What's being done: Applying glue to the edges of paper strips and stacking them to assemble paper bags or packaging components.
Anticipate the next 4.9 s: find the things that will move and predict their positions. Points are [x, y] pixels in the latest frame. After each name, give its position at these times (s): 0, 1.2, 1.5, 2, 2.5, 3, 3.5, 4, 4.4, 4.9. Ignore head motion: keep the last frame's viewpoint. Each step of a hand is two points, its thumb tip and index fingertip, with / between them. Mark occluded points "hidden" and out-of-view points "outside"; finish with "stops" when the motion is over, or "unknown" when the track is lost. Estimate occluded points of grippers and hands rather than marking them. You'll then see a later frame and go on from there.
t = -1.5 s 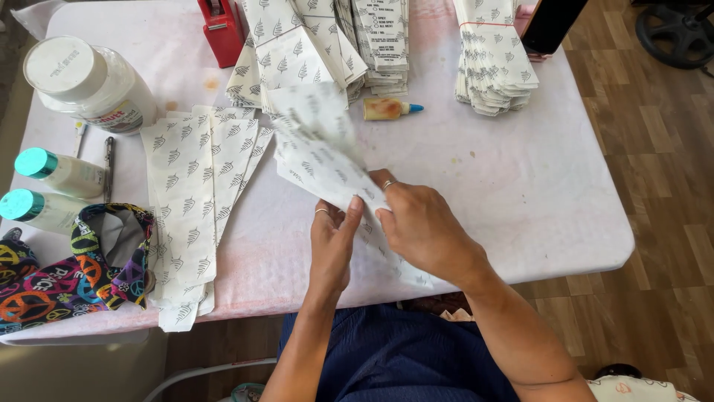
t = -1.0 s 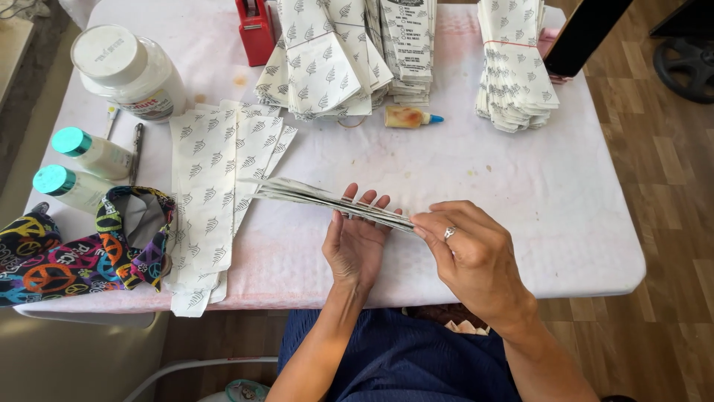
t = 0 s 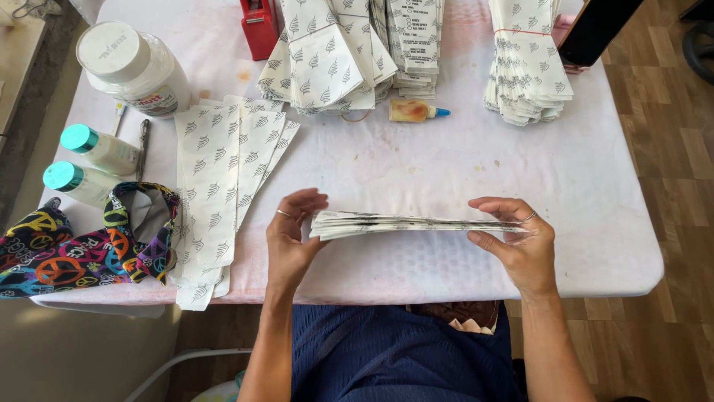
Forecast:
stack of printed paper sleeves: [415, 224] [439, 206] [435, 207] [427, 207] [421, 209] [423, 208] [446, 268] [378, 358] [415, 368] [471, 383]
left hand: [338, 233]/[312, 190] [372, 221]/[353, 183] [374, 224]/[354, 184] [374, 220]/[349, 177] [367, 215]/[352, 185] [370, 216]/[361, 188] [378, 270]/[345, 201] [537, 386]/outside outside [447, 329]/[435, 328]
right hand: [466, 235]/[484, 211] [538, 210]/[547, 207] [530, 217]/[540, 200] [525, 210]/[518, 195] [485, 238]/[506, 198] [489, 227]/[502, 199] [535, 295]/[585, 240] [529, 350]/[534, 361] outside [545, 342]/[539, 307]

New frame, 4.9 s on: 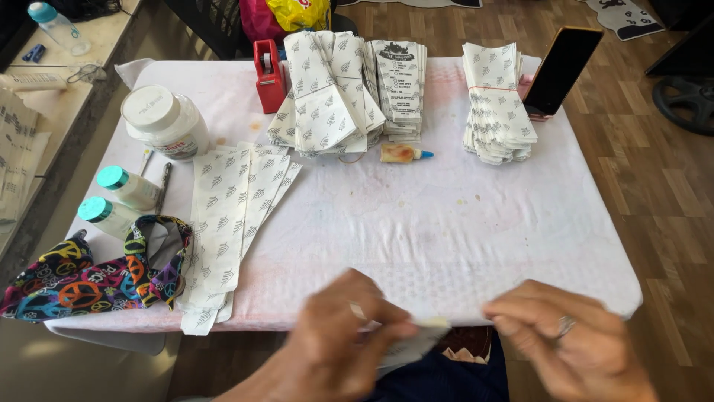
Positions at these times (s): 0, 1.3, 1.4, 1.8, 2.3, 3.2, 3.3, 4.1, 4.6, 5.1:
stack of printed paper sleeves: [415, 341] [431, 318] [429, 310] [422, 302] outside [406, 105] stops
white leaf-patterned paper sleeve: [219, 218] [219, 218] [219, 218] [219, 218] [218, 202] [272, 208] [293, 217] [410, 219] [408, 225] [407, 224]
white leaf-patterned paper sleeve: hidden hidden hidden hidden hidden [236, 206] [241, 214] [301, 217] stops
left hand: [407, 313]/[396, 312] [432, 299]/[432, 291] [433, 300]/[430, 291] [415, 285]/[406, 289] [239, 256]/[206, 253] [267, 289]/[263, 247] [324, 285]/[303, 251] [402, 307]/[402, 285] [417, 314]/[416, 303] [412, 302]/[415, 300]
right hand: [493, 328]/[488, 299] [439, 308]/[433, 280] [437, 308]/[431, 278] [425, 306]/[411, 268] outside [402, 170]/[401, 153] [395, 211]/[392, 195] [428, 304]/[424, 283] [428, 311]/[427, 306] [429, 304]/[431, 304]

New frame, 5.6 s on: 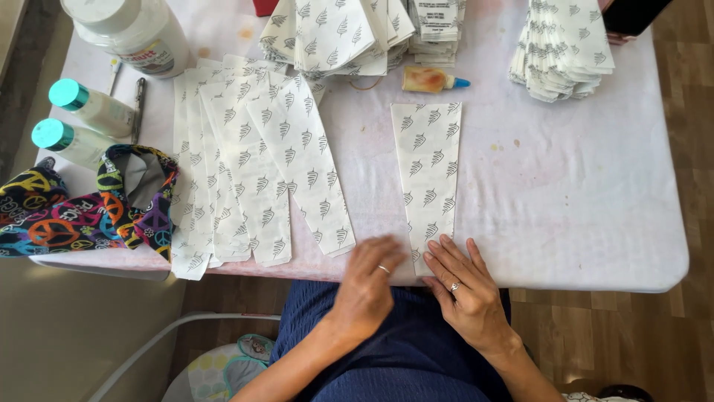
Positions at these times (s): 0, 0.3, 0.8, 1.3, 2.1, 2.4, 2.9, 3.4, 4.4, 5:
white leaf-patterned paper sleeve: [428, 179] [497, 183] [527, 182] [527, 182] [530, 180] [530, 183] [653, 193] [667, 190] stops
white leaf-patterned paper sleeve: [301, 160] [355, 162] [424, 173] [424, 175] [431, 172] [466, 171] [611, 180] [632, 172] [609, 180] [609, 180]
white leaf-patterned paper sleeve: [248, 168] [248, 168] [248, 168] [248, 168] [248, 168] [248, 168] [248, 168] [248, 168] [351, 183] [451, 176]
white leaf-patterned paper sleeve: hidden hidden hidden hidden hidden hidden hidden hidden [307, 138] [354, 159]
white leaf-patterned paper sleeve: hidden hidden hidden hidden hidden hidden hidden hidden [378, 106] [393, 130]
white leaf-patterned paper sleeve: hidden hidden hidden hidden hidden hidden hidden hidden [264, 164] [309, 172]
left hand: [376, 268]/[403, 249] [404, 267]/[401, 235] [423, 279]/[429, 257] [423, 279]/[421, 271] [418, 267]/[435, 247] [451, 269]/[473, 244] [578, 276]/[601, 256] [606, 276]/[627, 258] [363, 201]/[337, 163] [425, 232]/[413, 205]
right hand: [428, 274]/[427, 254] [497, 280]/[501, 259] [442, 284]/[447, 264] [440, 277]/[440, 270] [500, 267]/[493, 249] [534, 276]/[540, 256] [653, 276]/[657, 258] [675, 279]/[680, 262] [496, 258]/[494, 238] [450, 281]/[459, 246]

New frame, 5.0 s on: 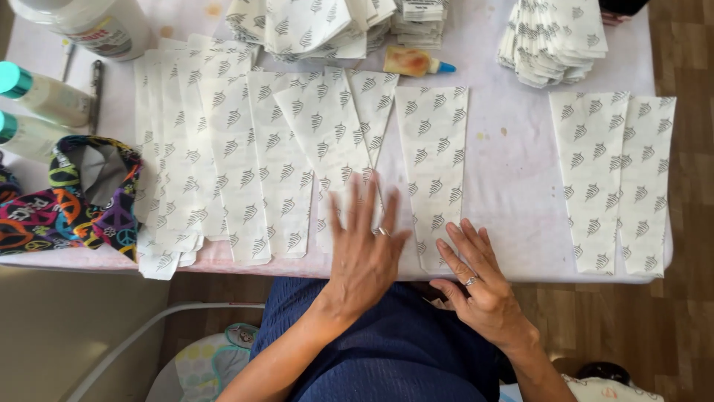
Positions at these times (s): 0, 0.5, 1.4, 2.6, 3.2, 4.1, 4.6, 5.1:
white leaf-patterned paper sleeve: [331, 151] [341, 154] [341, 154] [337, 150] [450, 164] [450, 169] [490, 169] [511, 172]
left hand: [405, 230]/[392, 201] [441, 280]/[438, 270] [434, 264]/[451, 241] [361, 250]/[385, 199] [451, 276]/[448, 262] [439, 265]/[449, 254] [477, 261]/[492, 237] [439, 243]/[458, 222]
right hand: [431, 279]/[440, 244] [454, 276]/[457, 270] [504, 263]/[500, 252] [565, 269]/[580, 255] [453, 276]/[460, 258] [470, 266]/[470, 266] [544, 270]/[552, 255] [541, 272]/[554, 256]

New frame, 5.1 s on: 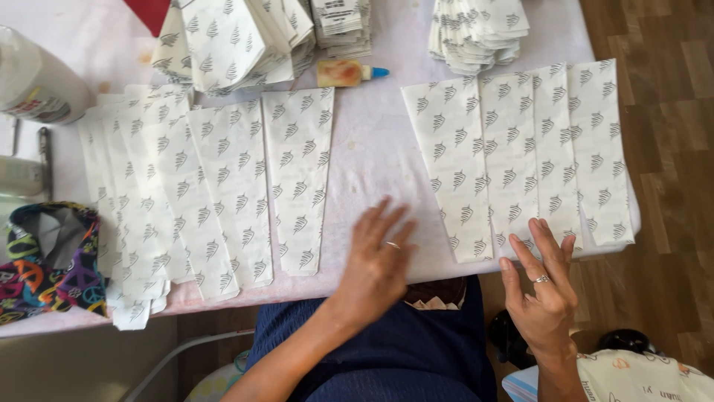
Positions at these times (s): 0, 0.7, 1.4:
white leaf-patterned paper sleeve: [299, 173] [372, 170] [377, 172]
left hand: [396, 246]/[410, 222] [391, 253]/[388, 238] [392, 272]/[390, 274]
right hand: [504, 257]/[512, 239] [413, 275]/[412, 253] [406, 272]/[409, 270]

